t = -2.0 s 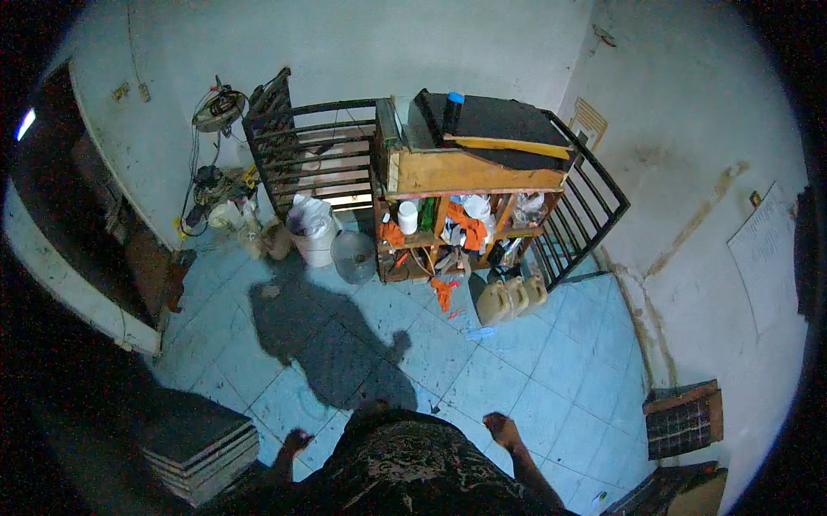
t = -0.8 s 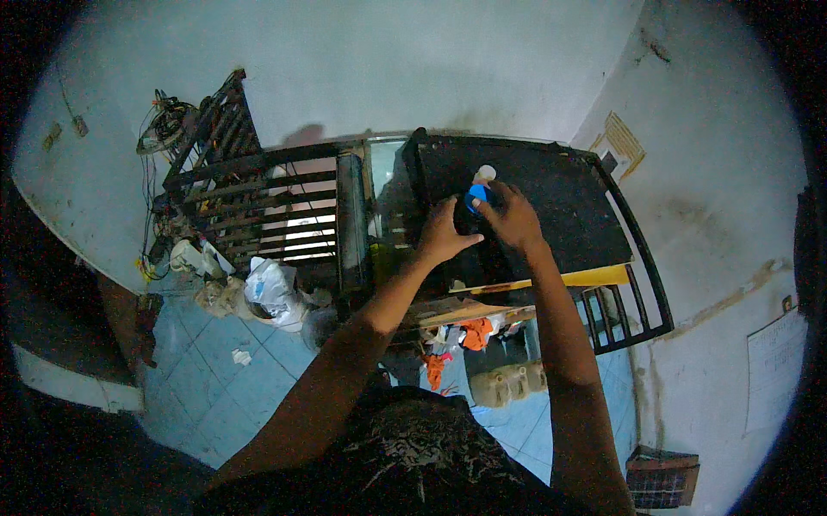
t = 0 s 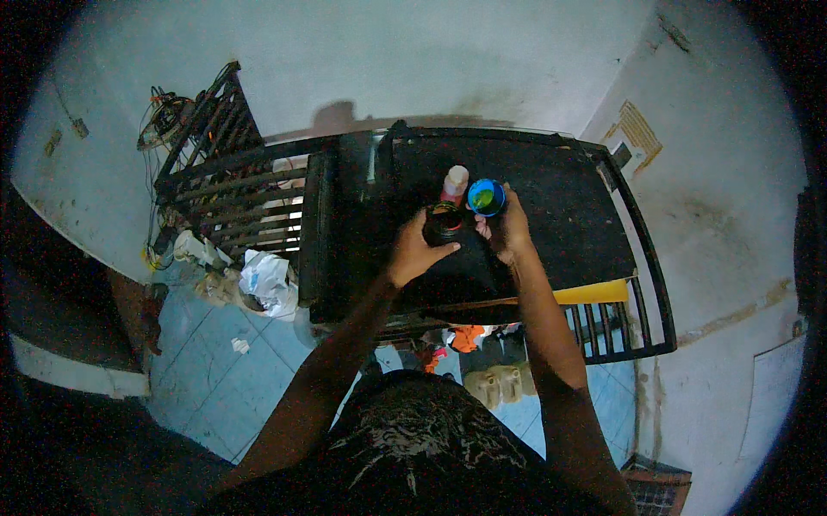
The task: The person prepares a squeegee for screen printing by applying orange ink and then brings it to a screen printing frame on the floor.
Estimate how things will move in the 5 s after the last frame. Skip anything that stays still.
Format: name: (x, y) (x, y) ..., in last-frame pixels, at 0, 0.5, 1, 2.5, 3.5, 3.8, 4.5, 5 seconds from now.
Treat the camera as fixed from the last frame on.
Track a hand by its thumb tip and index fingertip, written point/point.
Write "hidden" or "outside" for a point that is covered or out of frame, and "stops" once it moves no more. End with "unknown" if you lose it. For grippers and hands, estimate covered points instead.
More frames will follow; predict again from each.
black ink bottle: (443, 227) (444, 229) (459, 255) (507, 302) (586, 299) (600, 279) (577, 238) (580, 230)
blue bottle cap: (485, 197) (516, 225) stops
long metal scoop coater (squeegee trough): (318, 230) (318, 230) (318, 230) (309, 219) (436, 346) (455, 338) (459, 355) (494, 330)
left hand: (456, 245)/(440, 209) (450, 247)/(439, 214) (466, 274)/(456, 228) (319, 235)/(301, 225) (393, 324)/(410, 321) (426, 326)/(439, 319) (416, 333)/(423, 315) (439, 325)/(450, 301)
right hand: (506, 185)/(477, 196) (530, 213)/(539, 216) (448, 284)/(474, 234) (478, 316)/(505, 288) (567, 318)/(592, 287) (574, 294)/(606, 262) (566, 258)/(588, 229) (585, 345)/(568, 345)

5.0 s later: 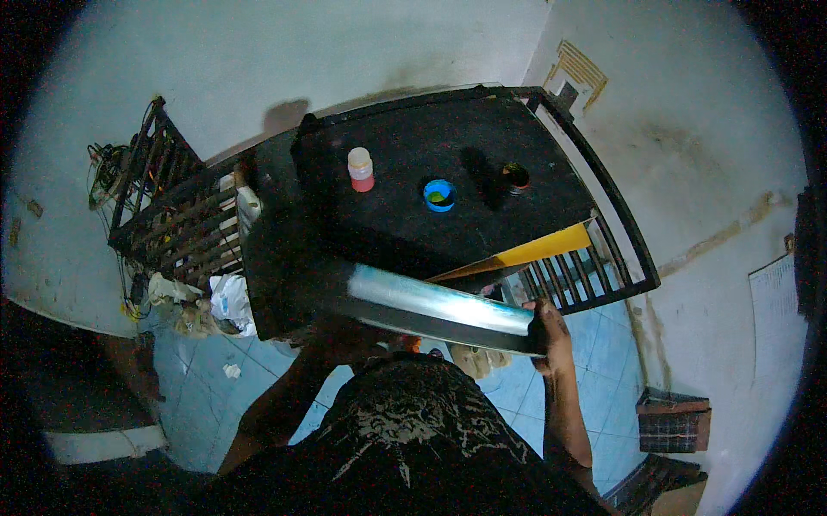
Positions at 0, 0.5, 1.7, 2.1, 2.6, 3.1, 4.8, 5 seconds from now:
black ink bottle: (512, 181) (512, 181) (512, 181) (509, 182) (518, 201) (487, 200) (470, 192) (469, 192)
long metal scoop coater (squeegee trough): (433, 311) (428, 230) (380, 253) (400, 229) (432, 232) (432, 236) (414, 243) (414, 243)
left hand: (368, 320)/(381, 290) (446, 297)/(399, 239) (368, 266)/(368, 229) (392, 228)/(395, 201) (435, 212)/(439, 199) (443, 215)/(436, 200) (386, 295)/(363, 234) (386, 294)/(363, 233)
right hand: (545, 305)/(526, 308) (509, 356)/(501, 345) (467, 230)/(479, 215) (489, 202)/(510, 174) (517, 221)/(528, 182) (500, 216)/(497, 176) (500, 191)/(474, 166) (499, 189)/(474, 165)

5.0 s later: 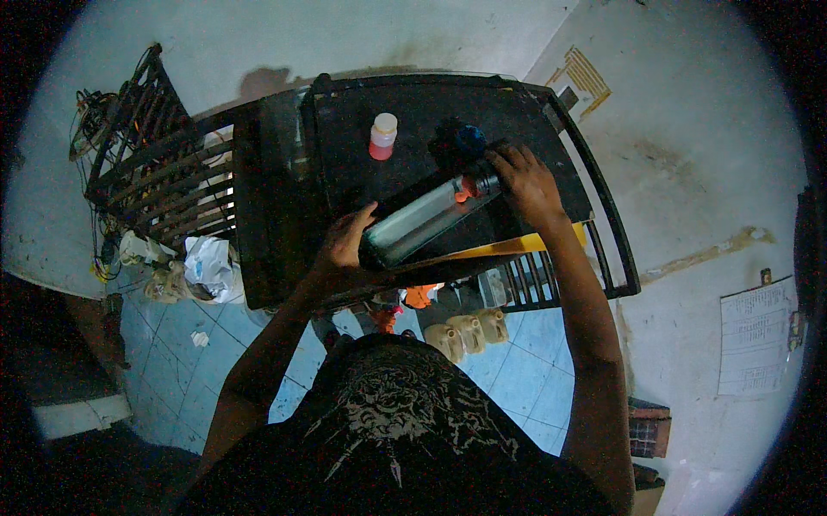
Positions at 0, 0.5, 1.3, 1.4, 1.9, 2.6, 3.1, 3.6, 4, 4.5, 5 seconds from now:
black ink bottle: (491, 177) (495, 171) (520, 154) (526, 153) (532, 143) (538, 145) (530, 160) (489, 168) (468, 174) (463, 177) (428, 196)
long metal scoop coater (squeegee trough): (428, 219) (429, 217) (437, 205) (438, 204) (436, 202) (441, 202) (445, 208) (432, 214) stops
left hand: (387, 269)/(370, 204) (385, 264)/(369, 202) (375, 262)/(360, 209) (378, 264)/(362, 207) (371, 264)/(356, 211) (379, 268)/(363, 208) (378, 260)/(365, 208) (382, 262)/(368, 207) stops
right hand: (512, 179)/(492, 151) (515, 173)/(497, 148) (536, 157)/(521, 135) (538, 154)/(524, 134) (544, 144)/(532, 127) (551, 145)/(539, 127) (540, 154)/(524, 134) (508, 168)/(493, 144) (492, 175)/(474, 154) (487, 175)/(465, 154) (461, 191)/(428, 174)

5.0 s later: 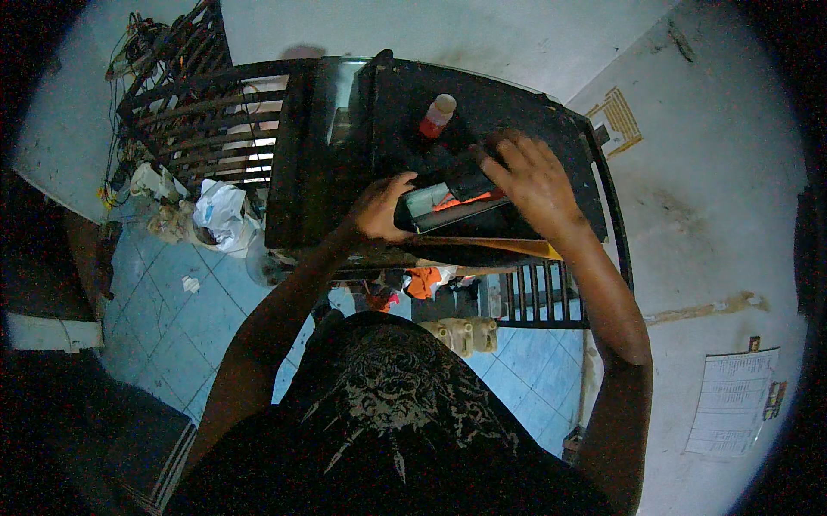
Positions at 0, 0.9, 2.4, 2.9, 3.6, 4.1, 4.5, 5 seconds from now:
black ink bottle: (478, 172) (460, 174) (490, 164) (486, 165) (484, 164) (489, 160) (484, 163) (501, 148)
right hand: (506, 177)/(480, 153) (488, 182)/(462, 157) (518, 172)/(485, 145) (516, 173)/(484, 146) (514, 172)/(483, 145) (514, 170)/(483, 141) (514, 170)/(478, 143) (528, 158)/(507, 133)

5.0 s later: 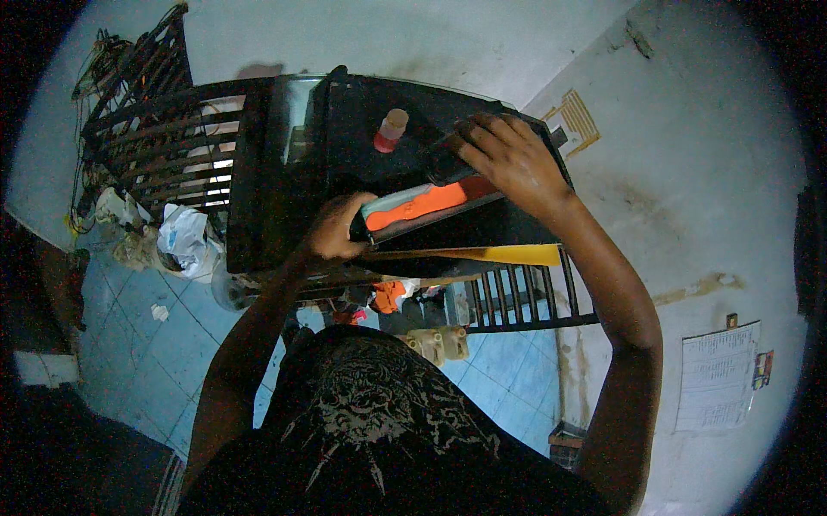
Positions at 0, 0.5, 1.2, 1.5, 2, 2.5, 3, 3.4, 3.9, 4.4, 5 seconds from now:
black ink bottle: (455, 157) (436, 159) (428, 161) (424, 165) (421, 168) (420, 176) stops
right hand: (482, 165)/(460, 141) (474, 170)/(442, 149) (452, 180)/(430, 163) (450, 182)/(425, 166) (455, 183)/(426, 170) (449, 191)/(423, 171) (450, 189)/(425, 170) (451, 191)/(428, 172) (451, 193)/(429, 173) (453, 191)/(424, 172) (454, 186)/(423, 168)

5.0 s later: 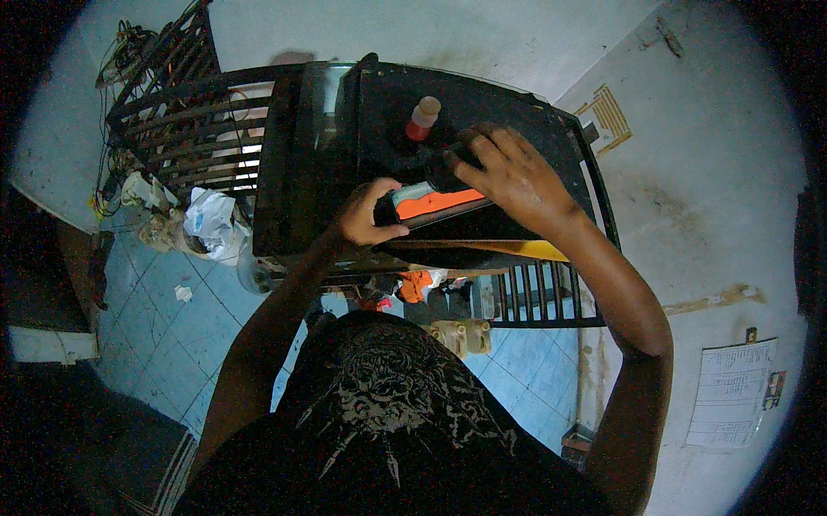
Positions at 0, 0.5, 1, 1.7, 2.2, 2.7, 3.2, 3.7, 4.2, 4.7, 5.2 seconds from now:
black ink bottle: (456, 165) (459, 164) (466, 166) (467, 165) (471, 163) (475, 161) (479, 161) (479, 167) (474, 163) (475, 163) (485, 167)
right hand: (487, 178)/(456, 159) (485, 179)/(462, 161) (488, 182)/(467, 162) (493, 182)/(469, 162) (502, 174)/(472, 155) (500, 169)/(478, 148) (507, 170)/(481, 143) (504, 181)/(481, 135) (498, 181)/(486, 124) (495, 183)/(492, 128) (497, 183)/(506, 138)

